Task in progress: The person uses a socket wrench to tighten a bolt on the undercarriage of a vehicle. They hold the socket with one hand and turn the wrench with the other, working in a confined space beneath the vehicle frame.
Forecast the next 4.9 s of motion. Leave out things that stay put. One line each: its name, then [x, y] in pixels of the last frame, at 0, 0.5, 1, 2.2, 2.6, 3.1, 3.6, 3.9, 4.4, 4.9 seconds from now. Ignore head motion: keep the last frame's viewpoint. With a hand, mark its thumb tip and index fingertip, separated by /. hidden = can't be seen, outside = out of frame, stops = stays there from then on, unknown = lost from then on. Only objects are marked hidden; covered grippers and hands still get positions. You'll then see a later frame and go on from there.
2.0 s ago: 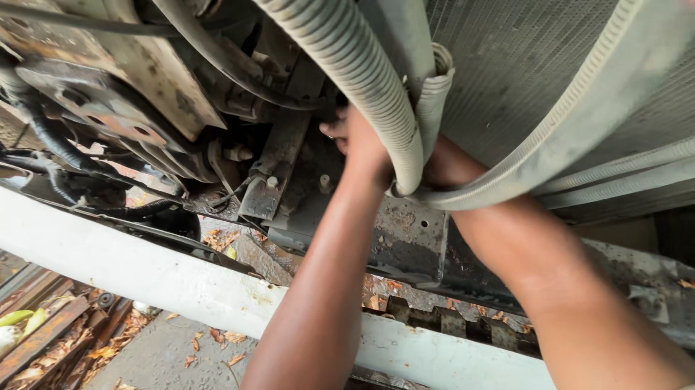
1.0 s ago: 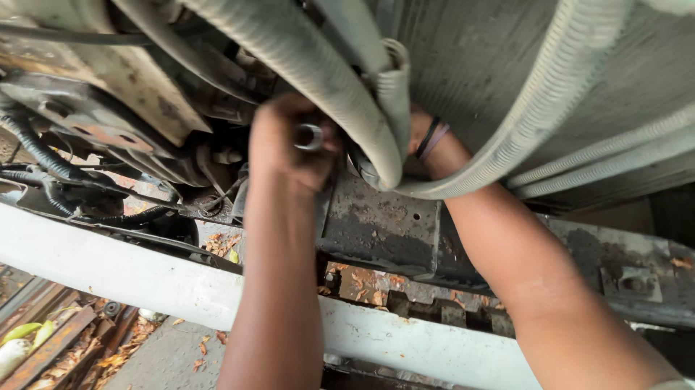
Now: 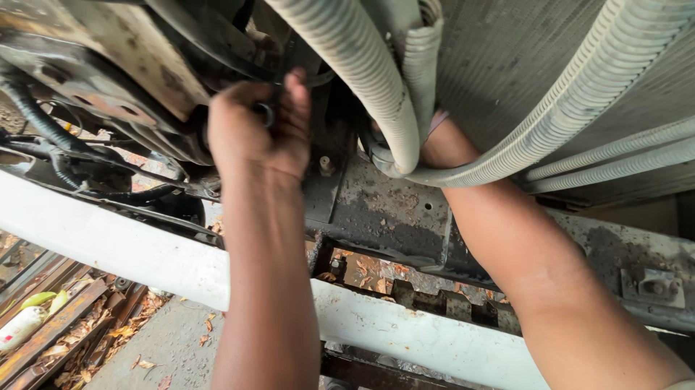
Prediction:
large offset ring wrench: [276, 87] [279, 71] [321, 66] [273, 89] [277, 93] [300, 89] [385, 50] [380, 76] [381, 75] [277, 88]
slim metal wrench: hidden hidden [351, 74] [368, 72] [368, 65] [361, 65] [336, 81] [344, 78] [347, 76] [372, 68]
left hand: [265, 86]/[264, 83] [256, 83]/[263, 79] [338, 98]/[351, 91] [246, 91]/[261, 94] [245, 90]/[267, 92] [286, 95]/[302, 92] [429, 59]/[399, 78] [397, 76]/[399, 76] [391, 81]/[390, 67] [277, 83]/[306, 63]
right hand: [370, 73]/[358, 83] [379, 80]/[367, 94] [372, 74]/[362, 82] [383, 87]/[366, 95] [382, 76]/[366, 87] [376, 72]/[370, 89] [324, 91]/[327, 112] [377, 79]/[375, 81] [387, 79]/[369, 87] [394, 81]/[383, 97]

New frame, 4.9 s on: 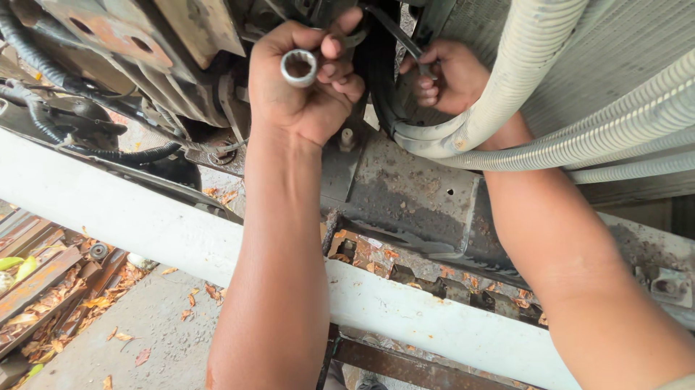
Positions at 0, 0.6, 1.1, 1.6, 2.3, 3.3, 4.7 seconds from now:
large offset ring wrench: [313, 38] [342, 51] [430, 37] [327, 39] [325, 40] [336, 41] [430, 34]
slim metal wrench: [403, 38] [399, 30] [365, 43] [397, 47] [395, 30] [402, 49] [373, 42]
left hand: [314, 32]/[350, 13] [350, 33]/[374, 24] [450, 28]/[441, 38] [344, 20]/[368, 26] [341, 20]/[362, 33] [353, 20]/[372, 29] [446, 37]/[444, 55]
right hand: [425, 56]/[410, 72] [413, 37]/[402, 55] [411, 43]/[398, 51] [408, 64]/[390, 80] [408, 33]/[403, 57] [413, 68]/[397, 79] [409, 62]/[385, 71]

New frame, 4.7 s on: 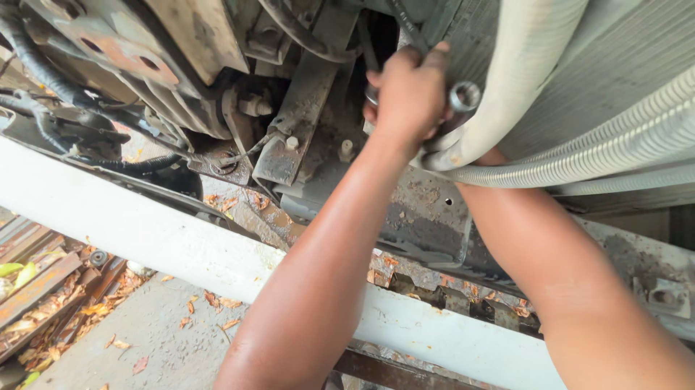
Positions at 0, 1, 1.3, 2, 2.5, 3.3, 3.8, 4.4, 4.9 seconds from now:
large offset ring wrench: [424, 49] [326, 44] [335, 51] [353, 50] [420, 41] [332, 35] [338, 37] [323, 43] [358, 49]
slim metal wrench: [369, 56] [398, 48] [388, 50] [396, 57] [365, 58] [403, 52] [392, 51] [409, 48] [401, 52]
left hand: [440, 51]/[438, 68] [327, 22]/[348, 41] [335, 30]/[355, 50] [356, 42]/[372, 62] [443, 41]/[435, 68] [336, 19]/[354, 37] [342, 20]/[359, 40] [328, 17]/[343, 30] [372, 34]/[390, 48]
right hand: [405, 75]/[382, 84] [412, 56]/[397, 71] [402, 62]/[399, 77] [414, 68]/[410, 76] [419, 77]/[400, 84] [422, 66]/[408, 78] [407, 63]/[403, 80] [434, 49]/[414, 62] [412, 60]/[404, 76]

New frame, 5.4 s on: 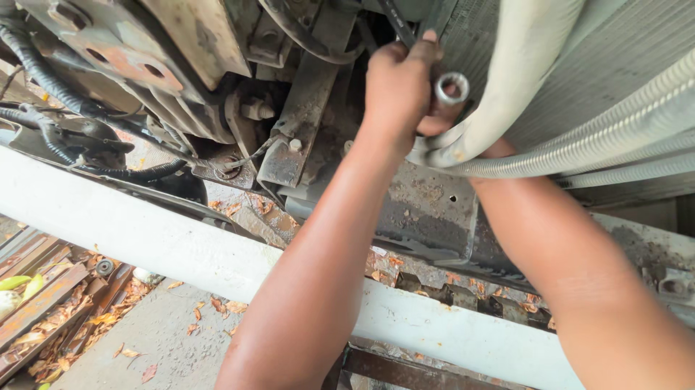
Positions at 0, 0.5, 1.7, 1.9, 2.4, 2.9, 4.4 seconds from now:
large offset ring wrench: [416, 46] [387, 47] [361, 47] [412, 44] [344, 35] [331, 39] [328, 36]
slim metal wrench: [368, 39] hidden hidden [357, 55] [401, 62] [399, 46] [405, 50]
left hand: [429, 38]/[436, 58] [397, 35]/[407, 48] [374, 25]/[388, 42] [432, 30]/[437, 58] [353, 19]/[364, 46] [332, 11]/[345, 39] [327, 8]/[344, 32]
right hand: [411, 67]/[394, 79] [407, 81]/[397, 92] [406, 55]/[399, 72] [415, 72]/[400, 75] [416, 70]/[408, 80] [416, 50]/[404, 69] [421, 59]/[404, 71]

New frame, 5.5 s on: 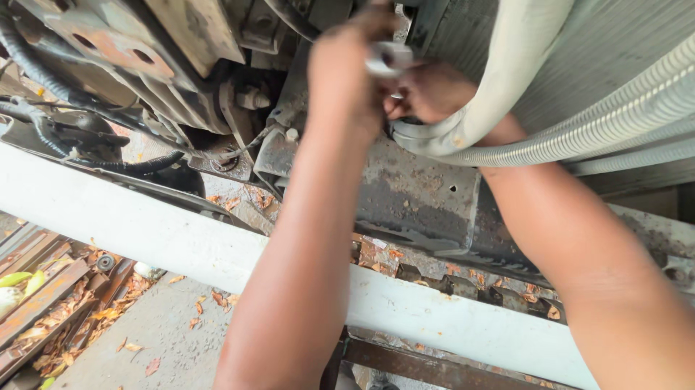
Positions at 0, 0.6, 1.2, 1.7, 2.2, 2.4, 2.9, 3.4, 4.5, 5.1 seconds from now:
large offset ring wrench: [386, 38] [318, 25] [321, 29] [422, 28] [330, 27] [323, 23] [326, 25] [327, 26] [352, 29] [310, 17]
slim metal wrench: hidden [395, 40] [388, 28] [356, 44] [399, 43] [399, 40] [403, 33] [403, 35] [397, 45] [397, 37]
left hand: [372, 10]/[389, 28] outside/[336, 13] [322, 3]/[341, 20] [427, 21]/[433, 50] outside/[348, 21] outside/[338, 13] [326, 0]/[342, 16] [327, 2]/[345, 15] [344, 2]/[368, 20] outside/[321, 9]
right hand: [399, 70]/[392, 78] [408, 53]/[402, 72] [402, 29]/[398, 53] [422, 59]/[413, 76] [414, 56]/[404, 68] [413, 53]/[398, 72] [419, 44]/[402, 59] [421, 32]/[413, 48] [411, 42]/[401, 64] [419, 28]/[397, 45]

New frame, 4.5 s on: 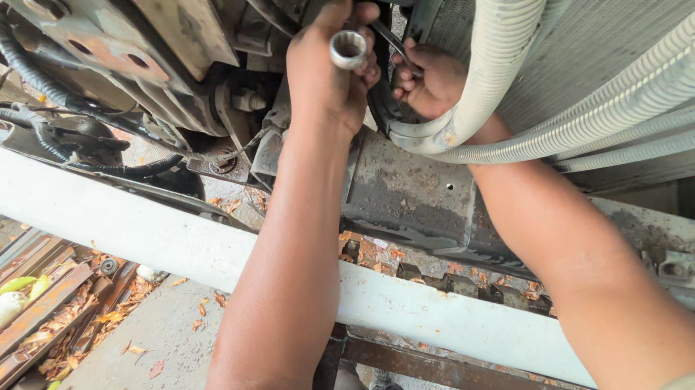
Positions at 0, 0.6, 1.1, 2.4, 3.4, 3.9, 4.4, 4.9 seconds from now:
large offset ring wrench: [350, 26] [307, 14] [414, 21] [303, 13] [331, 18] [328, 30] [357, 34] [418, 18]
slim metal wrench: [395, 42] [395, 34] [360, 32] [397, 30] [394, 33] [387, 45] [402, 40] [354, 36]
left hand: outside/[365, 17] outside/[318, 6] [422, 13]/[422, 32] outside/[328, 2] outside outside/[356, 2] [350, 2]/[374, 10] [426, 6]/[432, 33]
right hand: [410, 39]/[400, 61] [418, 26]/[395, 43] [378, 80]/[379, 78] [412, 39]/[400, 52] [407, 33]/[398, 53] [406, 59]/[404, 70] [419, 43]/[415, 52] [427, 51]/[405, 46]

